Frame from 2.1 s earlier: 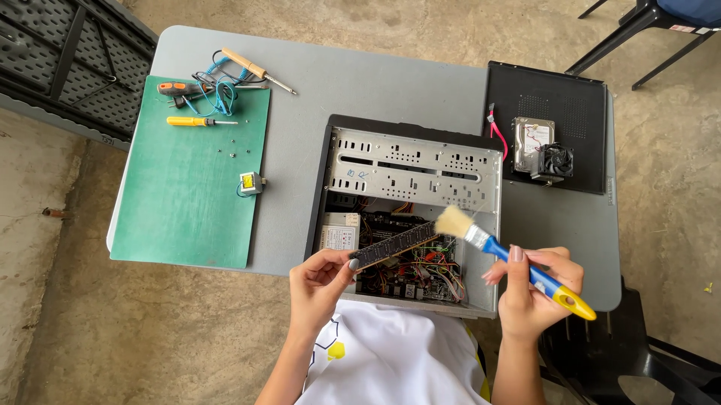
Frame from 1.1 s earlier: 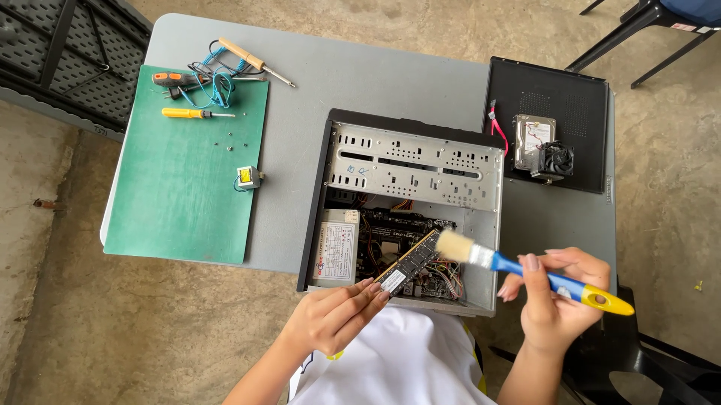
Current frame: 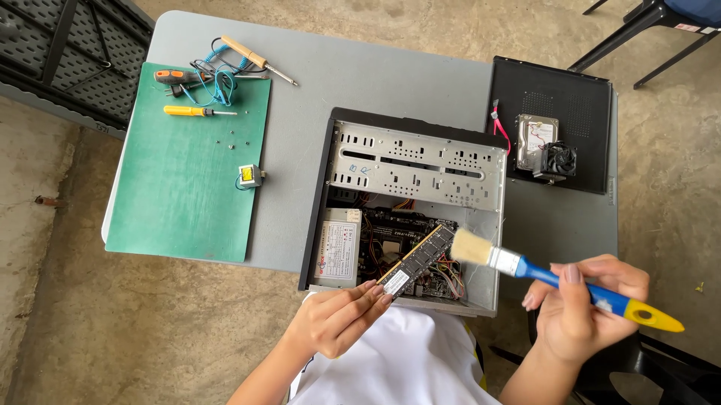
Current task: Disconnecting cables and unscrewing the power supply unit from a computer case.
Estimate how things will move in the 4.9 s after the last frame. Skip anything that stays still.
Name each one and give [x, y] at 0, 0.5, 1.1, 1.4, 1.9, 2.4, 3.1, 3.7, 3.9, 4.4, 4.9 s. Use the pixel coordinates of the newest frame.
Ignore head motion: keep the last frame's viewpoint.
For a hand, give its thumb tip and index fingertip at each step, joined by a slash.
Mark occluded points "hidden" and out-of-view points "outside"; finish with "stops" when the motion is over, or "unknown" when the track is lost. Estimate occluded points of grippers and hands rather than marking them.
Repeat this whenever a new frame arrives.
black RAM stick: [415, 261] [424, 264] [432, 265] [430, 269] [410, 247] [417, 258] [420, 249] [403, 241] stops
blue and yellow paintbrush: [563, 283] [528, 298] [555, 318] [534, 310] [550, 286] [512, 275] [480, 297] [548, 287] [492, 307] [506, 300] [480, 302]
left hand: [381, 303]/[382, 297] [385, 304]/[388, 301] [390, 303]/[392, 300] [386, 302]/[389, 301] [368, 267]/[370, 262] [373, 273]/[374, 269] [372, 267]/[374, 265] [360, 260]/[362, 258] [365, 263]/[366, 259] [359, 267]/[360, 265] [362, 269]/[364, 268]
right hand: [571, 269]/[591, 273] [532, 287]/[554, 279] [561, 309]/[585, 306] [534, 299]/[561, 296] [565, 278]/[582, 278] [515, 264]/[533, 260] [489, 290]/[507, 291] [567, 281]/[579, 289] [500, 307]/[518, 310] [514, 299]/[535, 305] [482, 310]/[500, 310]

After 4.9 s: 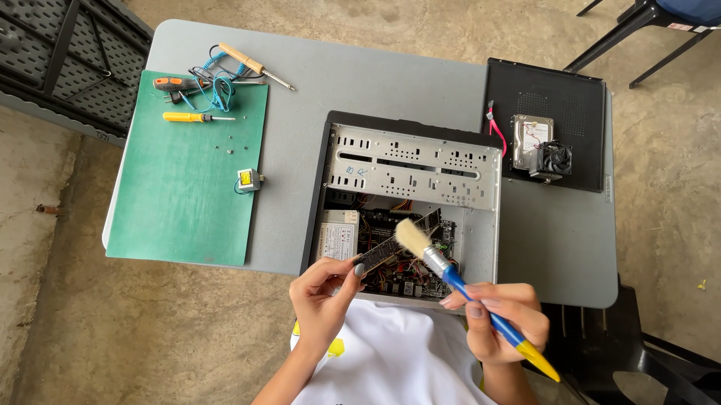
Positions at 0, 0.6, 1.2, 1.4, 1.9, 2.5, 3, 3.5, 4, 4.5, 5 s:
black RAM stick: [398, 243] [394, 243] [394, 248] [412, 246] [401, 249] [403, 253] [397, 247] [411, 249] [406, 244] [411, 251] [416, 257]
blue and yellow paintbrush: [475, 299] [492, 286] [509, 292] [471, 311] [532, 288] [524, 275] [469, 281] [493, 301] [544, 284] [504, 280] [487, 311]
left hand: [359, 269]/[361, 268] [358, 269]/[360, 270] [358, 268]/[358, 270] [366, 270]/[365, 269] [360, 271]/[359, 270] [361, 271]/[361, 272] [360, 266]/[361, 266] [372, 267]/[373, 261] [367, 263]/[367, 264] [375, 270]/[376, 266] [372, 268]/[374, 266]
right hand: [477, 307]/[495, 306] [490, 280]/[501, 284] [518, 287]/[531, 292] [475, 308]/[492, 304] [538, 276]/[555, 281] [523, 260]/[539, 267] [467, 270]/[483, 266] [499, 295]/[513, 296] [550, 270]/[564, 275] [506, 268]/[521, 267] [492, 309]/[505, 306]

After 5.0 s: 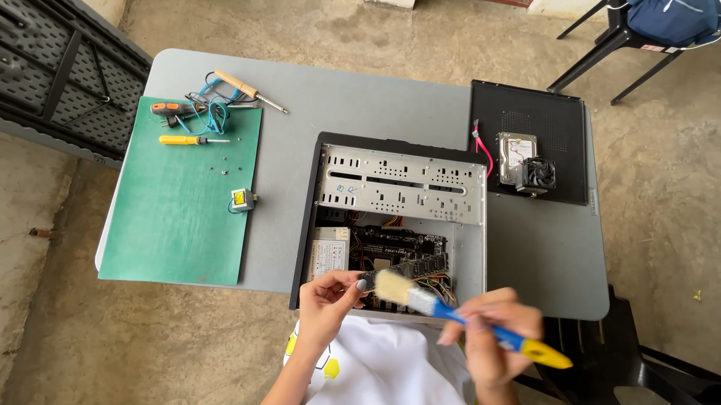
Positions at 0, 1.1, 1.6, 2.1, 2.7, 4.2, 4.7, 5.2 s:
black RAM stick: [404, 271] [388, 271] [390, 270] [408, 270] [408, 267] [413, 265] [403, 270] [402, 272]
blue and yellow paintbrush: [471, 322] [538, 306] [455, 315] [471, 333] [466, 335] [463, 330] [457, 333] [469, 319]
right hand: [475, 320]/[487, 316] [543, 289]/[555, 291] [454, 307]/[462, 305] [472, 331]/[482, 333] [463, 331]/[471, 331] [463, 325]/[466, 327] [460, 320]/[469, 328] [473, 311]/[480, 310]

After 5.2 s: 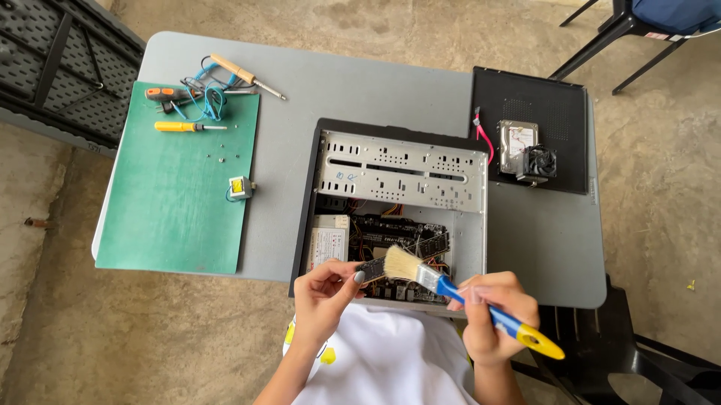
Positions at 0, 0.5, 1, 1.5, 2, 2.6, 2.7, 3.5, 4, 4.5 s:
black RAM stick: [403, 258] [411, 257] [397, 256] [394, 263] [392, 260] [391, 267] [388, 267] [384, 257] stops
blue and yellow paintbrush: [472, 303] [461, 311] [477, 302] [473, 302] [490, 312] [494, 295] [497, 293] [518, 302] [477, 303] [486, 296]
left hand: [360, 276]/[360, 279] [366, 275]/[367, 274] [357, 268]/[359, 266] [351, 274]/[352, 274] [351, 270]/[350, 271] [351, 277]/[352, 276] [349, 277]/[350, 276] [344, 271]/[347, 270] [348, 272]/[348, 273] [350, 271]/[350, 272]
right hand: [476, 295]/[483, 294] [461, 306]/[476, 305] [479, 292]/[493, 292] [480, 294]/[492, 293] [496, 306]/[512, 309] [501, 284]/[515, 283] [504, 280]/[520, 280] [531, 291]/[541, 298] [480, 302]/[491, 302] [489, 292]/[495, 295]

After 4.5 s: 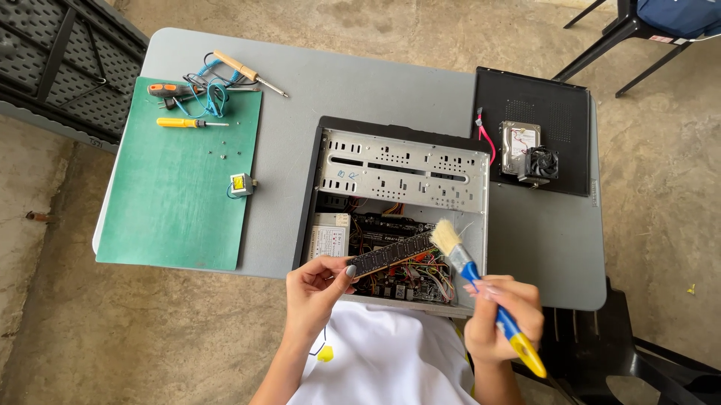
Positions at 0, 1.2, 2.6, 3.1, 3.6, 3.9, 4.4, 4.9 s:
blue and yellow paintbrush: [488, 297] [510, 295] [466, 306] [504, 299] [484, 300] [459, 304] [512, 298] [497, 296]
left hand: [351, 269]/[351, 270] [357, 265]/[358, 265] [366, 272]/[366, 268] [354, 269]/[353, 269] [356, 273]/[355, 271] [366, 272]/[365, 273] [363, 269]/[363, 266] [358, 268]/[359, 267]
right hand: [491, 293]/[497, 296] [517, 282]/[519, 290] [463, 303]/[468, 305] [506, 286]/[509, 293] [483, 290]/[489, 299] [456, 301]/[460, 306] [511, 285]/[515, 292] [498, 284]/[500, 291]

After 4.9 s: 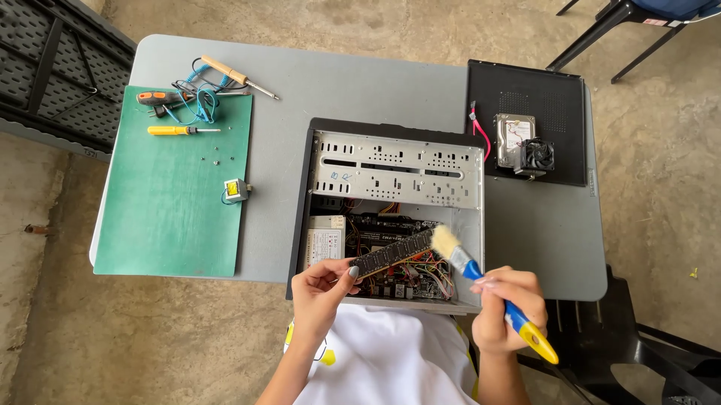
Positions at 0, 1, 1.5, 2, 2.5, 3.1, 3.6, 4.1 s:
black RAM stick: [393, 254] [399, 256] [394, 257] [390, 253] [387, 254] [394, 254] [374, 248] [397, 262]
blue and yellow paintbrush: [495, 294] [437, 318] [457, 301] [502, 293] [475, 306] [469, 304] [580, 271] [480, 272]
left hand: [355, 270]/[355, 268] [363, 275]/[365, 271] [361, 275]/[361, 273] [351, 271]/[351, 272] [354, 273]/[355, 269] [356, 273]/[354, 274] [337, 265]/[336, 261] [347, 274]/[348, 273]
right hand: [495, 282]/[497, 289] [431, 315]/[430, 321] [452, 293]/[455, 300] [506, 280]/[506, 286] [477, 302]/[481, 304] [473, 299]/[479, 302] [614, 280]/[583, 268] [457, 259]/[455, 241]

